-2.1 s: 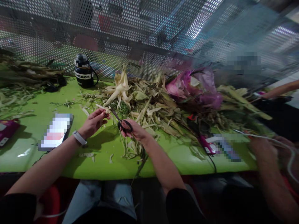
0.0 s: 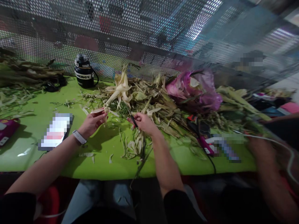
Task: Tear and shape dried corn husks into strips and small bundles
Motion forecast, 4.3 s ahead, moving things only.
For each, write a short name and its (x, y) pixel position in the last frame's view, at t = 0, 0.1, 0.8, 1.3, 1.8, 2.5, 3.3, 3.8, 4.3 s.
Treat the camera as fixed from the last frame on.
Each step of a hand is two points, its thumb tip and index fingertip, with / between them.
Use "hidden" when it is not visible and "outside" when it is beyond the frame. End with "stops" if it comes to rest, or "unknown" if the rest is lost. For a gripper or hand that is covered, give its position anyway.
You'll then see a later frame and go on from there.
black-handled scissors: (133, 121) (133, 121) (121, 124) (122, 123) (122, 122) (128, 121) (122, 123) stops
left hand: (106, 115)/(105, 110) (106, 115)/(104, 111) (105, 114)/(101, 110) (107, 116)/(103, 112) (108, 117)/(104, 112) (106, 115)/(107, 112) (102, 113)/(104, 112) (104, 114)/(108, 114) (105, 115)/(109, 115)
right hand: (127, 120)/(134, 121) (127, 121)/(132, 123) (117, 125)/(121, 130) (117, 124)/(121, 128) (117, 124)/(121, 127) (121, 117)/(126, 122) (120, 123)/(121, 130) stops

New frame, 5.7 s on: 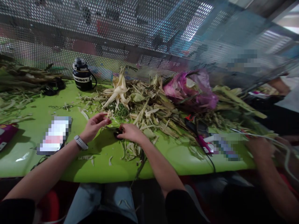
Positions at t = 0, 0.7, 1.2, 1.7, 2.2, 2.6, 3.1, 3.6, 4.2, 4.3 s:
small rolled husk bundle: (108, 116) (116, 123) (115, 123) (114, 119) (114, 119) (113, 122) (108, 116) (108, 116) (110, 120) (113, 122)
left hand: (108, 121)/(108, 115) (113, 127)/(116, 124) (112, 126)/(115, 123) (112, 123)/(112, 118) (113, 126)/(113, 117) (113, 126)/(113, 121) (110, 120)/(110, 113) (109, 122)/(110, 110) (113, 125)/(113, 123) (114, 127)/(115, 125)
right hand: (117, 137)/(120, 132) (117, 126)/(115, 121) (116, 126)/(115, 118) (116, 124)/(116, 119) (117, 120)/(118, 122) (116, 123)/(117, 124) (112, 129)/(113, 130) (116, 126)/(117, 129) (115, 127)/(116, 123) (115, 126)/(115, 119)

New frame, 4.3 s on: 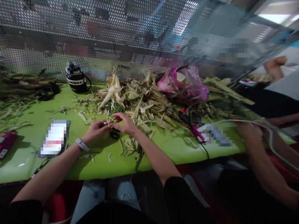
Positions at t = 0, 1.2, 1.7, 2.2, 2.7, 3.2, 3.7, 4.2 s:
small rolled husk bundle: (110, 121) (94, 125) (96, 89) hidden hidden hidden hidden hidden
large pale corn husk cluster: (114, 91) (114, 91) (114, 91) (115, 87) (117, 91) (118, 92) (118, 95) (118, 106)
left hand: (111, 126)/(112, 124) (105, 119)/(100, 125) (95, 86)/(95, 91) (111, 98)/(108, 93) (114, 102)/(113, 102) (120, 112)/(119, 110) unknown
right hand: (112, 125)/(112, 118) (126, 108)/(124, 110) (115, 119)/(115, 121) (114, 121)/(114, 123) (123, 109)/(121, 110) (123, 96)/(125, 96) (126, 95)/(127, 95) (126, 109)/(120, 104)

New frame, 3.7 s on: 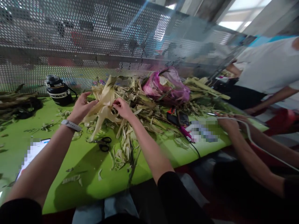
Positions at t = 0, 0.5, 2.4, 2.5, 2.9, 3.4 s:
large pale corn husk cluster: (104, 106) (104, 119) (108, 132) (108, 132) (109, 133) (112, 133)
right hand: (112, 105)/(113, 105) (113, 120)/(106, 116) (113, 120)/(115, 122) (112, 121)/(114, 123) (115, 118)/(116, 120) (117, 118)/(119, 117)

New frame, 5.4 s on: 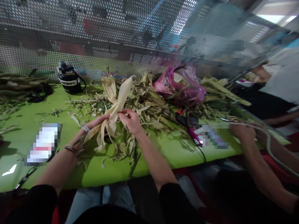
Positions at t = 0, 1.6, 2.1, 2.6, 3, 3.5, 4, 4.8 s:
large pale corn husk cluster: (109, 121) (108, 126) (106, 93) (106, 90) stops
broad pale husk leaf: hidden (132, 103) (144, 103) (138, 103) (112, 113) (97, 119) (85, 118) (107, 133)
left hand: (112, 118)/(112, 121) (114, 120)/(116, 120) (105, 84)/(108, 88) (124, 109)/(124, 95) (106, 113)/(111, 113) (96, 118)/(99, 116) (90, 114)/(94, 113) (100, 121)/(112, 124)
right hand: (119, 114)/(117, 115) (117, 115)/(120, 118) (130, 105)/(133, 110) (122, 110)/(125, 114) (104, 131)/(108, 133) (115, 125)/(110, 120) (115, 117)/(114, 121) (102, 130)/(104, 130)

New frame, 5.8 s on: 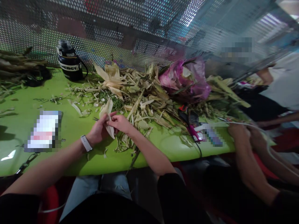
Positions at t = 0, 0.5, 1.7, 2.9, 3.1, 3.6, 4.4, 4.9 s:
broad pale husk leaf: (108, 121) (108, 115) (109, 114) (104, 111) (102, 111) (111, 107) (93, 106) (102, 108)
narrow husk strip: (108, 107) (108, 107) (108, 107) (108, 107) (108, 107) (106, 112) (103, 118) (108, 116)
left hand: (109, 114)/(117, 113) (105, 111)/(109, 106) (110, 113)/(110, 113) (99, 106)/(98, 106) (89, 102)/(90, 102) (113, 116)/(114, 113) (92, 108)/(96, 105) (110, 117)/(109, 115)
right hand: (105, 122)/(111, 124) (107, 120)/(109, 120) (107, 120)/(112, 119) (109, 119)/(114, 120) (110, 118)/(115, 120) (113, 112)/(116, 116) (105, 115)/(111, 115) (113, 111)/(114, 112)

